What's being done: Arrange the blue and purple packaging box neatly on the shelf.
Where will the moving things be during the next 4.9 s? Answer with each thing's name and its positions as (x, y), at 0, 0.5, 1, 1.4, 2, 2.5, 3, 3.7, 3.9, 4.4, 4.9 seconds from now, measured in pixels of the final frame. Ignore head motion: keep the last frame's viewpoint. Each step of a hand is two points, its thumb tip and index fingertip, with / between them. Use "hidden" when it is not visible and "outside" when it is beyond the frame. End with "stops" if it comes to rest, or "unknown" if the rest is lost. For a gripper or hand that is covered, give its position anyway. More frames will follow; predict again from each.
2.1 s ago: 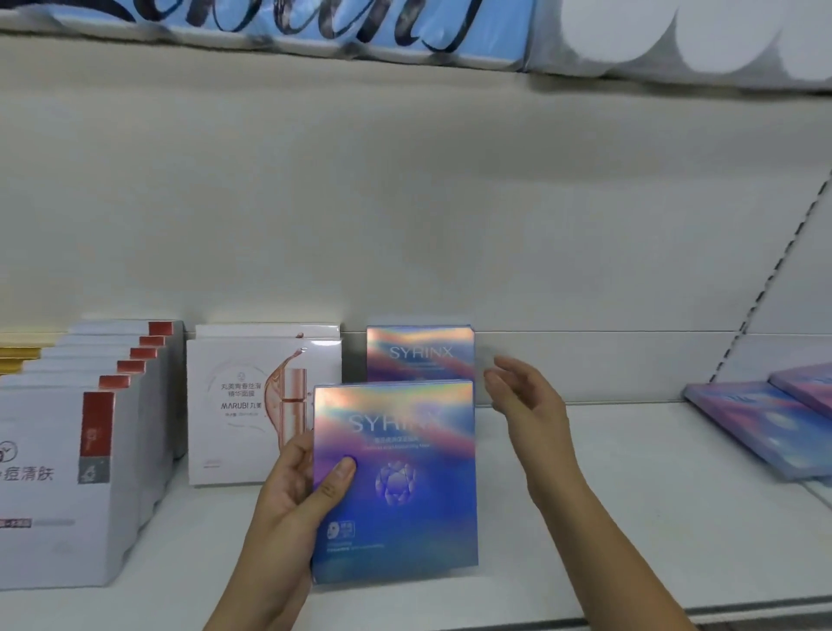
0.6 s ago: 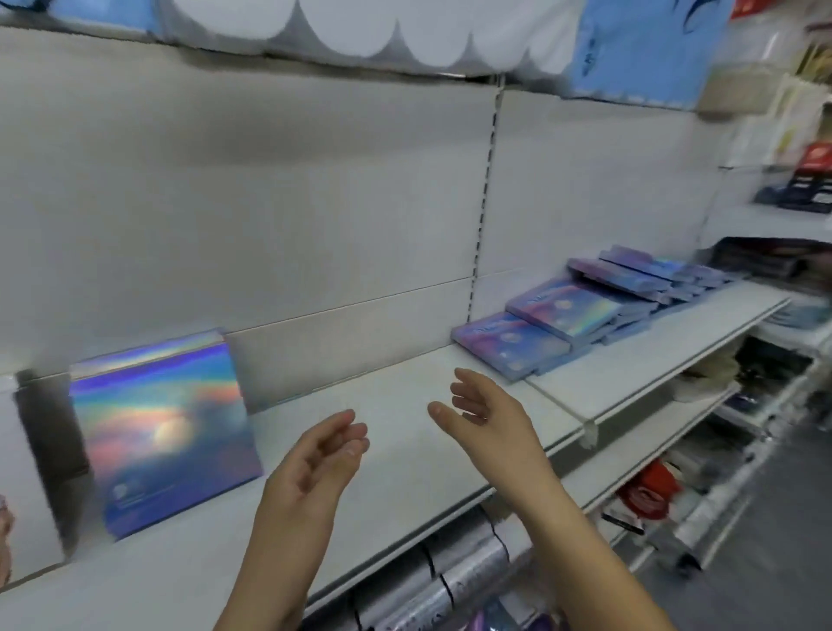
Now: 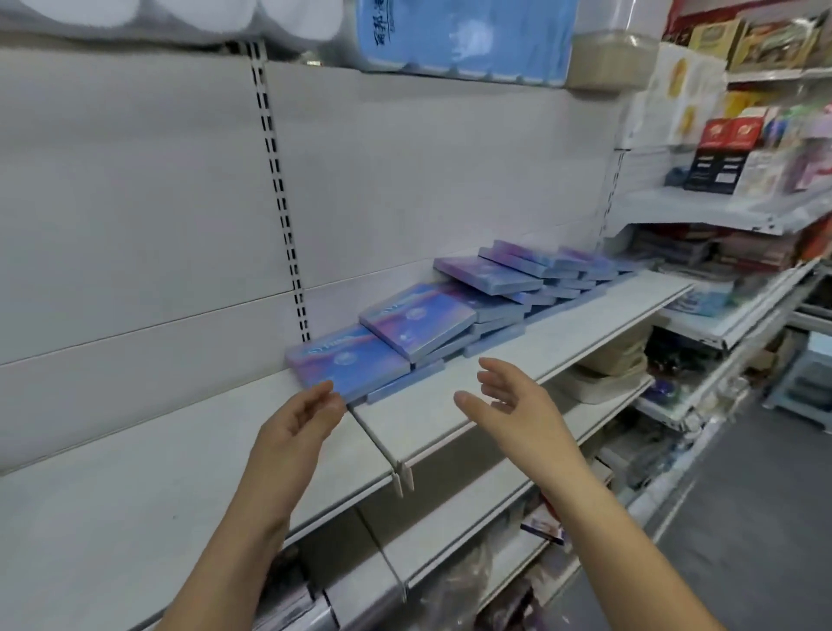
blue-purple SYRINX box: (347, 362) (347, 362) (349, 368) (314, 360) (243, 391) outside outside outside outside outside outside
blue-purple SYRINX box: (417, 319) (417, 319) (408, 332) (397, 348) (353, 332) (227, 396) (76, 486) outside outside outside outside
left hand: (338, 406)/(338, 384) (323, 362)/(315, 349) (340, 363)/(279, 342) (291, 362)/(289, 361) (197, 404)/(194, 393) outside outside outside outside outside outside
right hand: (458, 392)/(477, 356) (433, 306)/(447, 276) (414, 320)/(428, 294) (404, 337)/(418, 304) (384, 316)/(376, 304) (255, 383)/(243, 365) (97, 473)/(92, 444) outside outside outside outside

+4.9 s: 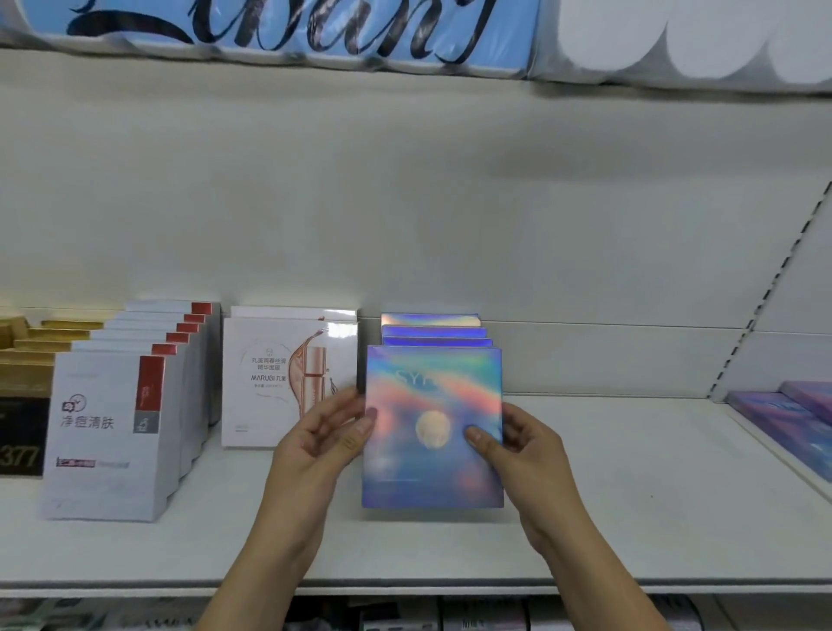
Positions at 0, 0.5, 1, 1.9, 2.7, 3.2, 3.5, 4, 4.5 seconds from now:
blue-purple SYRINX box: outside outside outside outside outside outside outside outside (796, 552)
left hand: (369, 428)/(362, 393) (334, 441)/(329, 405) (452, 438)/(445, 402) outside outside outside outside outside (819, 566)/(735, 523)
right hand: (467, 433)/(470, 407) (470, 422)/(487, 402) (537, 435)/(562, 405) outside outside outside outside outside outside

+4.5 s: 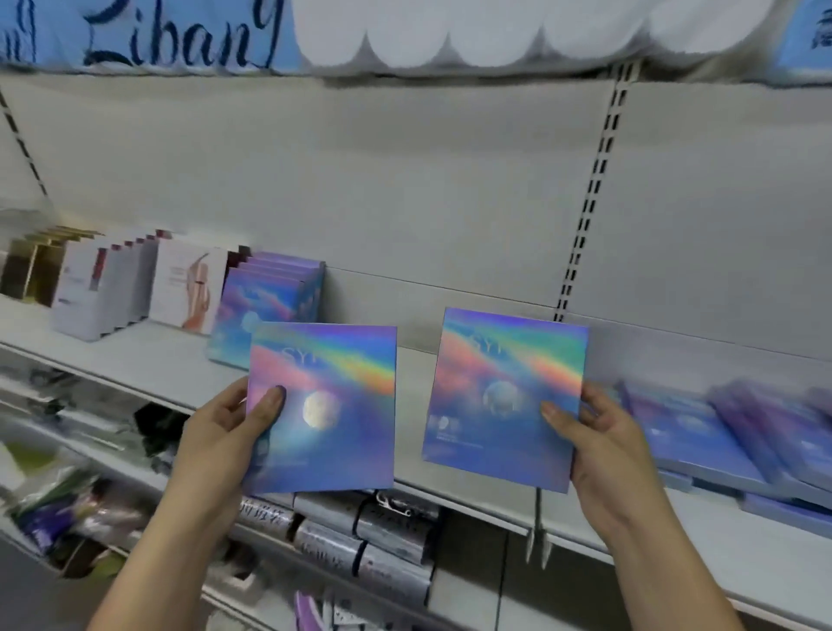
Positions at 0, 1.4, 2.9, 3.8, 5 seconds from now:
blue-purple SYRINX box: (321, 409) (160, 340) (239, 338) hidden hidden
blue-purple SYRINX box: (504, 398) (253, 334) (251, 281) hidden hidden
left hand: (280, 394)/(284, 375) (122, 324)/(140, 313) (152, 320)/(145, 296) (558, 516)/(597, 485) outside
right hand: (543, 412)/(545, 381) (264, 335)/(280, 318) (250, 334)/(274, 322) outside outside

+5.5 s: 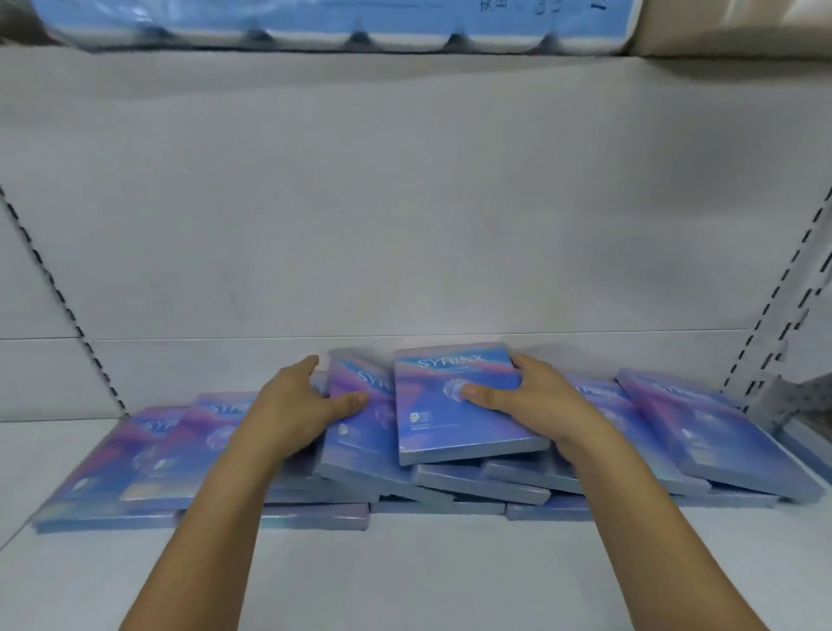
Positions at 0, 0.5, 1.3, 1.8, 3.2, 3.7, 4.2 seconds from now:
blue-purple SYRINX box: (370, 423) (111, 435) outside outside outside outside outside
blue-purple SYRINX box: (464, 401) (338, 382) outside outside outside stops
left hand: (367, 397)/(319, 362) (41, 419)/(40, 408) outside outside outside outside outside
right hand: (457, 385)/(477, 360) (368, 371)/(363, 347) outside outside outside outside outside

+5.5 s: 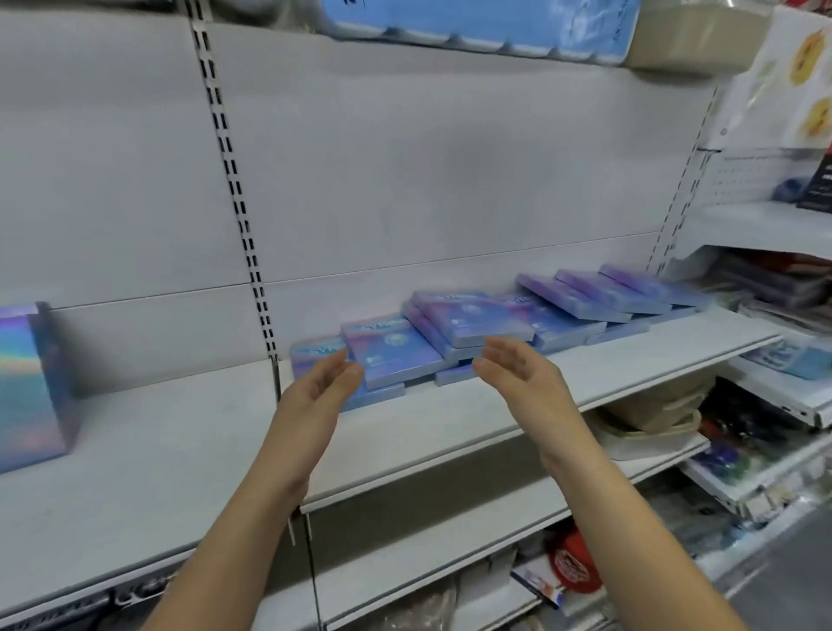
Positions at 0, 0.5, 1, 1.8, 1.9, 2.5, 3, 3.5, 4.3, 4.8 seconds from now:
blue-purple SYRINX box: (394, 349) (394, 349) (394, 348) (231, 370) (175, 386) outside outside outside outside outside
blue-purple SYRINX box: (471, 316) (471, 316) (462, 324) (416, 300) (377, 309) (115, 422) outside outside outside outside
left hand: (358, 369)/(350, 349) (378, 340)/(365, 332) (398, 336)/(361, 356) (191, 380)/(183, 368) (123, 401)/(116, 380) outside outside outside outside outside
right hand: (476, 360)/(482, 336) (486, 302)/(497, 288) (466, 304)/(496, 310) (438, 297)/(441, 275) (404, 308)/(404, 284) (165, 421)/(175, 383) (32, 430)/(39, 397) outside outside outside

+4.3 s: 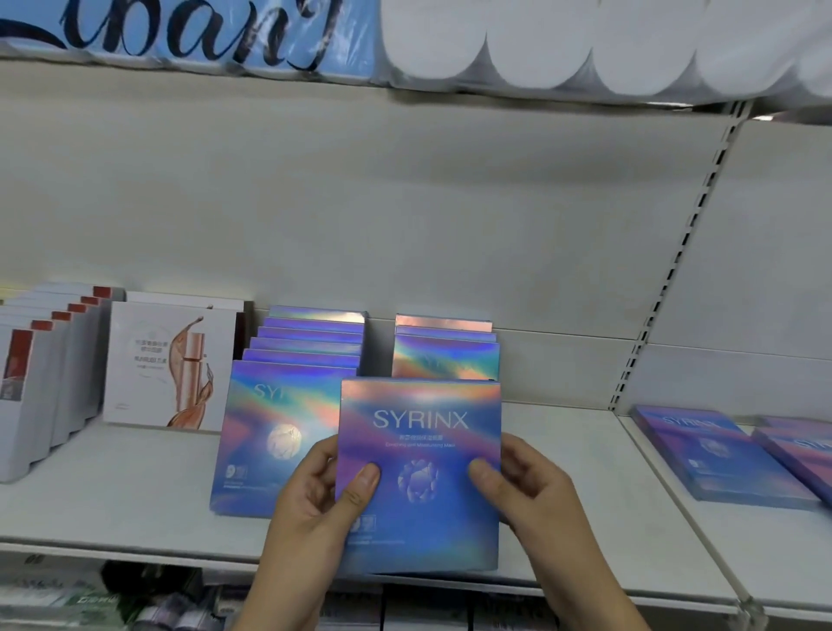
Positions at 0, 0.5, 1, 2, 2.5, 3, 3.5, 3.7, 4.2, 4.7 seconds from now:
blue-purple SYRINX box: (419, 476) (452, 410) (443, 414) (417, 395) stops
blue-purple SYRINX box: (718, 453) (718, 453) (718, 453) (718, 453) (719, 455) (708, 462) (729, 471) (742, 471) (581, 475) (418, 502)
blue-purple SYRINX box: (802, 458) (802, 458) (802, 458) (802, 458) (822, 481) outside outside outside (732, 454) (499, 438)
left hand: (375, 480)/(372, 441) (393, 502)/(378, 438) (408, 490)/(400, 438) (788, 477)/(755, 451) (740, 450)/(649, 438) (705, 457)/(647, 388) (753, 466)/(690, 456) (743, 464)/(718, 449) (568, 480)/(550, 453) (380, 507)/(385, 473)
right hand: (472, 467)/(463, 445) (488, 411)/(491, 390) (493, 407)/(511, 392) outside outside outside outside outside (796, 476)/(801, 446) (528, 459)/(534, 429)

